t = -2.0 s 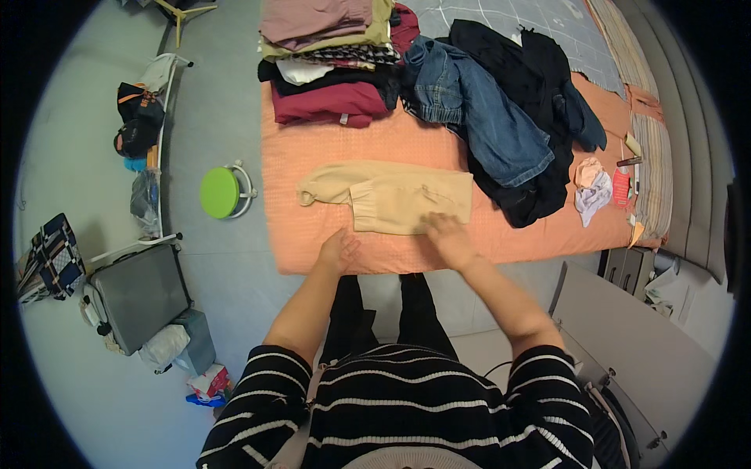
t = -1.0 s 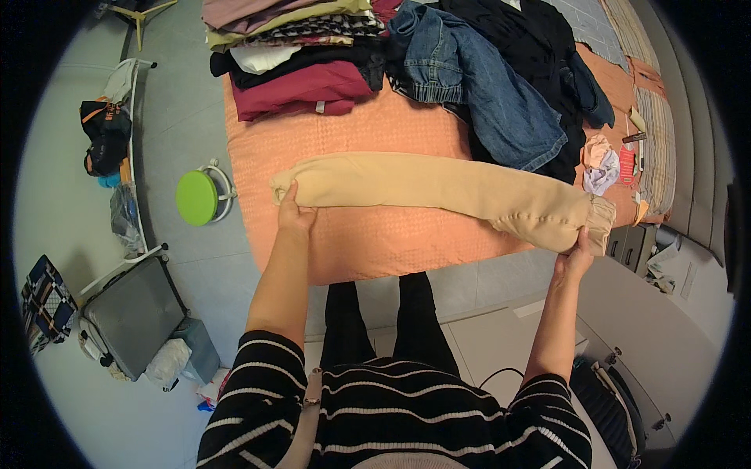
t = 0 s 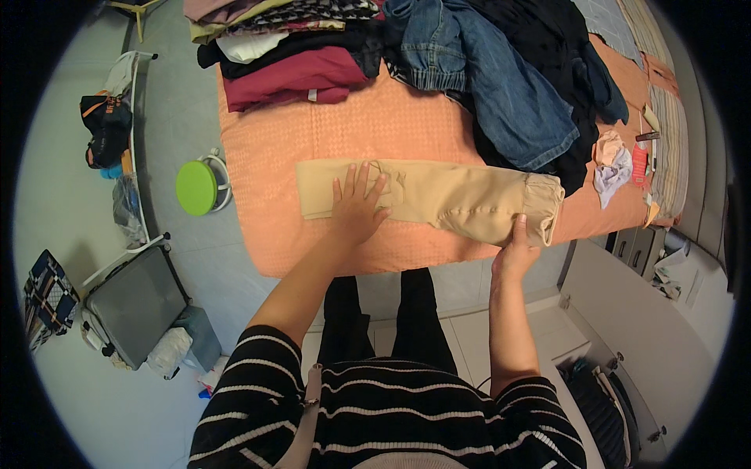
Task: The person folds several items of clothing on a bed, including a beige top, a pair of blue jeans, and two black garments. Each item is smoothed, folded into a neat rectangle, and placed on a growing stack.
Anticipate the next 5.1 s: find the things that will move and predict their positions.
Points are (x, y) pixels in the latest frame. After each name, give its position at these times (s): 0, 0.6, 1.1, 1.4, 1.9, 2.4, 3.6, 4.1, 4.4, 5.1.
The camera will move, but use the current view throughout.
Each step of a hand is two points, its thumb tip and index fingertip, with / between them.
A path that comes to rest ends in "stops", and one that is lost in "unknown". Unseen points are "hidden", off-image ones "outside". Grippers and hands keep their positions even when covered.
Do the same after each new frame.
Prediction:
beige pants: (434, 196) (311, 191) (340, 197) (342, 183) (335, 188) (321, 217) outside outside stops
blue jeans: (493, 73) (493, 73) (493, 73) (493, 73) (493, 73) (493, 73) (493, 73) (493, 73) (493, 73) (472, 114)
left hand: (389, 215)/(385, 182) (315, 215)/(314, 206) (311, 235)/(315, 228) (350, 204)/(345, 177) (312, 184)/(285, 165) (297, 225)/(308, 207) (379, 114)/(380, 127) (382, 117)/(379, 126) (395, 125)/(392, 130) (427, 127)/(410, 118)
right hand: (523, 215)/(526, 208) (285, 201)/(290, 185) (360, 211)/(360, 208) (370, 207)/(391, 201) (357, 186)/(394, 164) (349, 220)/(352, 202) (393, 5)/(387, 15) (502, 111)/(522, 98) (447, 180)/(449, 171) (526, 252)/(522, 224)

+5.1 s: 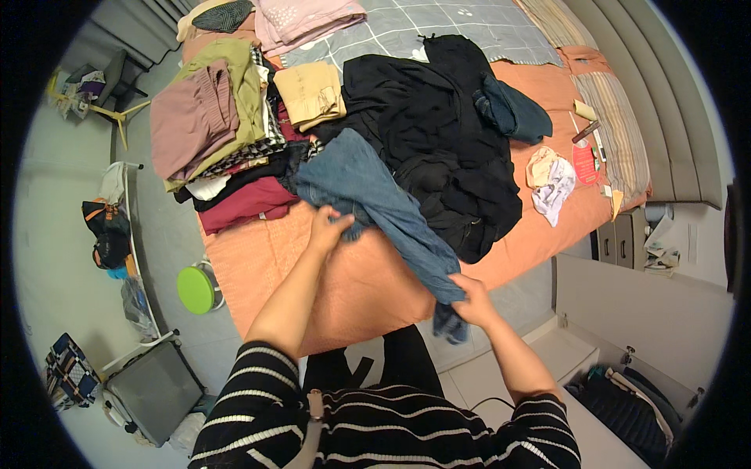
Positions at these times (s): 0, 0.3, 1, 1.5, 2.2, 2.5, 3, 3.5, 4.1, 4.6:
blue jeans: (378, 202) (372, 230) (299, 345) hidden (186, 348) (258, 325) (257, 389) (254, 420) (222, 443) (118, 465)
left hand: (352, 221)/(338, 216) (286, 257)/(306, 251) (243, 386)/(190, 303) (99, 344)/(147, 280) unknown
right hand: (455, 301)/(444, 278) (511, 238)/(526, 204) (275, 406)/(275, 373) unknown

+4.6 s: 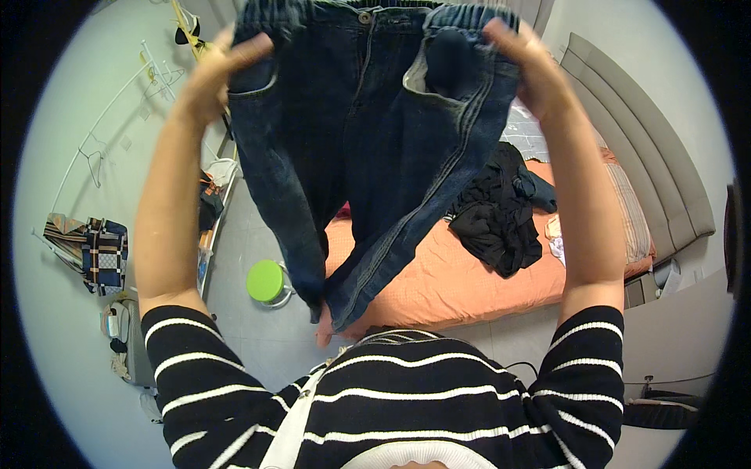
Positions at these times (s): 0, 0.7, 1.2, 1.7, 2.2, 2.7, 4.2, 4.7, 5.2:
blue jeans: (364, 141) (392, 104) (395, 115) (359, 127) (444, 256) (431, 249) (427, 282) (427, 262) (408, 169)
left hand: (269, 39)/(277, 30) outside outside unknown
right hand: (485, 26)/(475, 26) outside outside (509, 56)/(487, 49) (528, 261)/(522, 262) (502, 246)/(502, 246) (512, 280)/(511, 281) (512, 234)/(514, 234) (549, 88)/(543, 90)

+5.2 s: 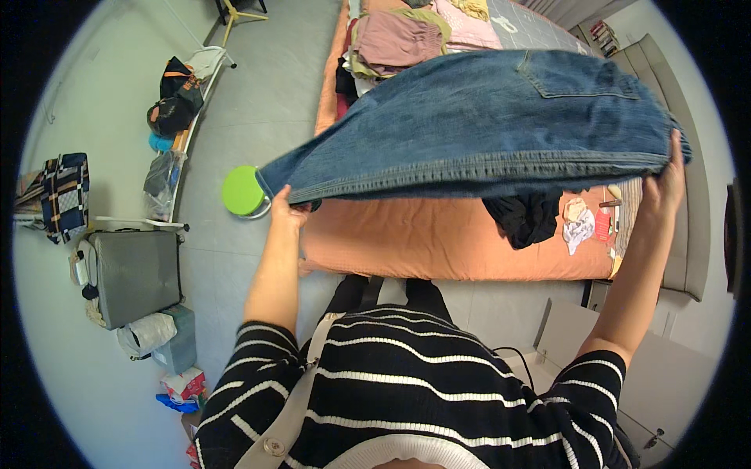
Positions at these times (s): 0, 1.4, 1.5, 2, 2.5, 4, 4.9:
blue jeans: (475, 129) (438, 185) (436, 185) (414, 207) (415, 213) (463, 205) (358, 151)
left hand: (286, 181)/(293, 182) (366, 206)/(365, 209) (359, 204)/(362, 206) (298, 229)/(296, 225) (298, 259)/(296, 257) (382, 258)/(381, 258) (267, 190)/(256, 170)
right hand: (675, 135)/(665, 127) (406, 203)/(394, 210) (404, 201)/(397, 204) (389, 253)/(384, 259) (365, 242)/(365, 223) (434, 199)/(444, 188) (438, 49)/(439, 74)

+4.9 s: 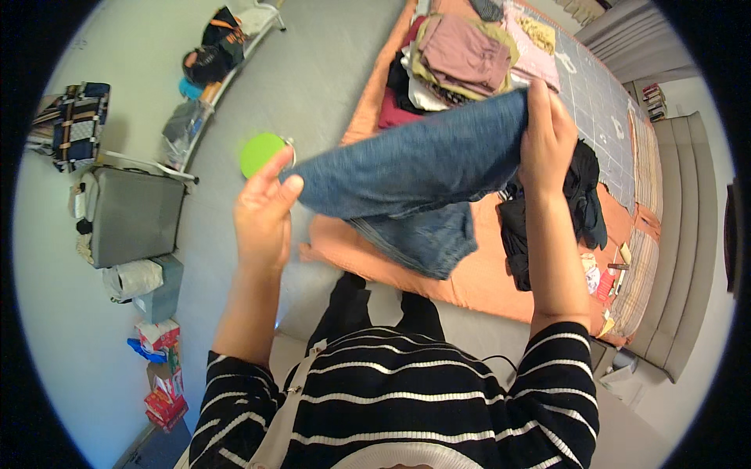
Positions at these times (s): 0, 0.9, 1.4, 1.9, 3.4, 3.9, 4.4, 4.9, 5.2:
blue jeans: (417, 170) (166, 73) (340, 238) (440, 229) (429, 226) (429, 227) (416, 230) (438, 232) (451, 231)

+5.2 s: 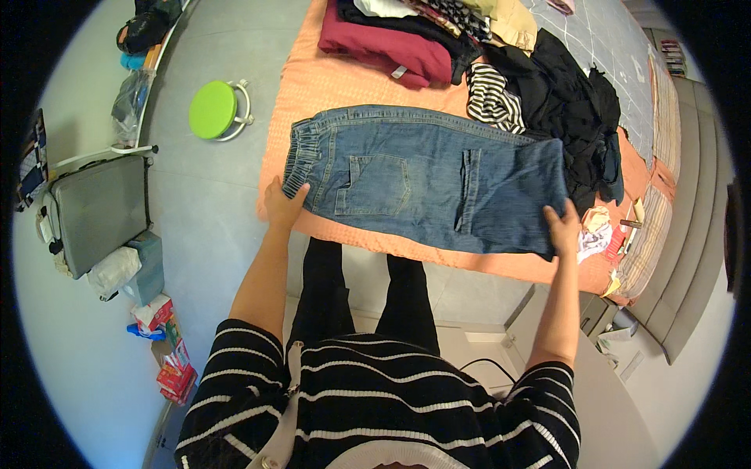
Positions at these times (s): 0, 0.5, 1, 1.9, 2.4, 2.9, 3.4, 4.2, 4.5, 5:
blue jeans: (425, 178) (380, 172) (367, 176) (388, 165) (381, 168) (416, 174) (310, 165) (312, 166) (349, 169) (323, 167)
left hand: (305, 187)/(274, 176) (300, 184)/(301, 183) (302, 184)/(300, 183) (227, 183)/(233, 160) (242, 176)/(243, 161) (221, 179)/(226, 160) (165, 189)/(171, 167) (168, 192)/(174, 170) (189, 183)/(201, 154) (198, 190)/(213, 156)
right hand: (547, 208)/(556, 197) (338, 210)/(350, 170) (393, 211)/(402, 196) (524, 212)/(529, 196) (425, 190)/(445, 169) (582, 256)/(593, 232) (356, 186)/(383, 153) (453, 180)/(456, 157) (520, 196)/(534, 174) (390, 163)/(420, 141)

